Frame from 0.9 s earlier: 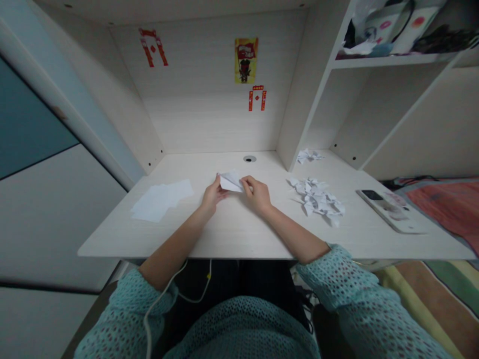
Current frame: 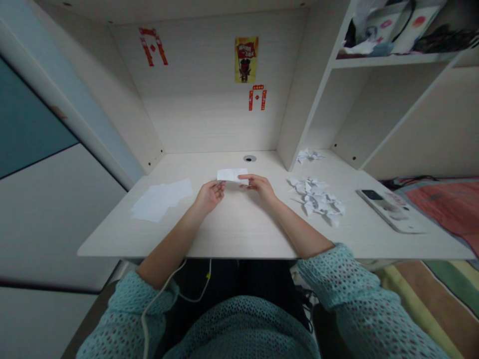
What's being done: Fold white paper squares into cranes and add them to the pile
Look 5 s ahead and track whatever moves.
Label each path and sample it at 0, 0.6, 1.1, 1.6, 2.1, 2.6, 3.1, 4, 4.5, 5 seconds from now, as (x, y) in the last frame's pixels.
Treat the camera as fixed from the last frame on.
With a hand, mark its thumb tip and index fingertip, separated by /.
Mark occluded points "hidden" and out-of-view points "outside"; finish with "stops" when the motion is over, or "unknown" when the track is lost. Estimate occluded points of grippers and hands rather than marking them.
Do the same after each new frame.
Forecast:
white paper square: (232, 177) (230, 175) (232, 182) (234, 181) (232, 178) (232, 174) (237, 175) (230, 185) stops
left hand: (219, 183)/(221, 182) (226, 183)/(227, 183) (226, 182)/(226, 179) (227, 182)/(227, 180) (222, 185)/(225, 176) (219, 185)/(223, 180) (229, 181)/(228, 178) (229, 181)/(227, 176) (230, 184)/(226, 172) (228, 182)/(228, 176)
right hand: (249, 182)/(241, 178) (244, 180)/(244, 181) (244, 179)/(244, 176) (246, 182)/(247, 165) (248, 181)/(241, 176) (242, 181)/(240, 179) (249, 176)/(247, 175) (241, 183)/(240, 178) stops

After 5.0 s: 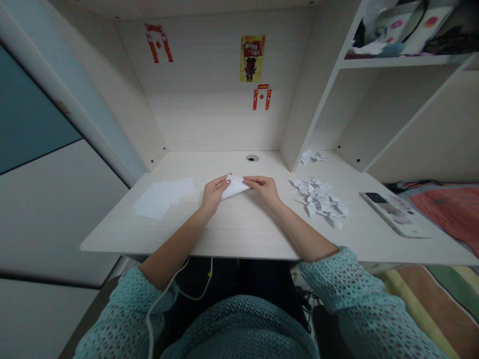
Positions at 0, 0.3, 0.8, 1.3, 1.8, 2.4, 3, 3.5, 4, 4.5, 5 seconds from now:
white paper square: (235, 185) (235, 187) (237, 184) (231, 183) (238, 179) (239, 181) (239, 181) (244, 180) (227, 188) stops
left hand: (231, 181)/(231, 175) (232, 182)/(231, 176) (233, 182)/(230, 175) (227, 180)/(223, 173) (239, 185)/(238, 185) (243, 187)/(242, 190) (240, 186)/(239, 189) (242, 187)/(242, 190) (228, 178)/(230, 178) (222, 175)/(223, 175) (222, 175)/(222, 175)
right hand: (245, 182)/(244, 179) (245, 182)/(244, 180) (235, 186)/(236, 189) (234, 187)/(237, 194) (241, 183)/(244, 191) (255, 173)/(255, 178) (261, 169)/(253, 176) (248, 177)/(250, 187) (236, 188)/(238, 194) (238, 186)/(245, 193) (240, 184)/(245, 193)

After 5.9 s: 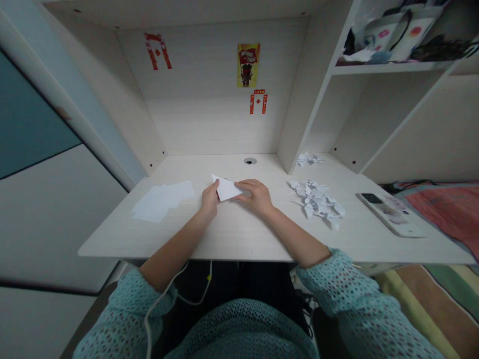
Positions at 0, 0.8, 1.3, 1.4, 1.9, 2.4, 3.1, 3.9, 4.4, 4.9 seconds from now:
white paper square: (226, 188) (236, 182) (233, 178) (233, 178) (238, 181) (237, 192) (238, 191) (233, 188) (236, 188) (238, 191)
left hand: (219, 180)/(225, 181) (228, 182)/(231, 184) (223, 184)/(224, 184) (221, 185)/(224, 184) (226, 188)/(231, 188) (237, 188)/(235, 180) (236, 188)/(236, 182) (231, 184)/(225, 175) (237, 188)/(236, 189) (240, 194)/(238, 200)
right hand: (234, 198)/(234, 185) (248, 181)/(247, 180) (249, 183)/(243, 180) (246, 185)/(242, 181) (250, 178)/(254, 185) (243, 185)/(245, 181) (244, 184)/(243, 177) (235, 189)/(238, 195) (239, 187)/(240, 191) (244, 183)/(244, 187)

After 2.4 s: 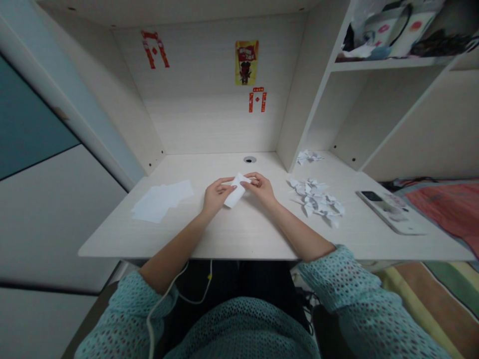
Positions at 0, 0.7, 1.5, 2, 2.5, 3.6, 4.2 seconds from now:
white paper square: (237, 190) (238, 190) (233, 187) (235, 187) (237, 190) (231, 191) (225, 178)
left hand: (236, 187)/(234, 179) (236, 187)/(235, 181) (230, 183)/(225, 174) (236, 187)/(236, 188) (239, 193)/(238, 199) (237, 186)/(234, 185) (229, 167)/(227, 170)
right hand: (243, 184)/(244, 179) (243, 183)/(243, 175) (235, 188)/(237, 194) (239, 186)/(239, 190) (244, 182)/(243, 186) (238, 188)/(237, 193) (234, 191)/(234, 195)

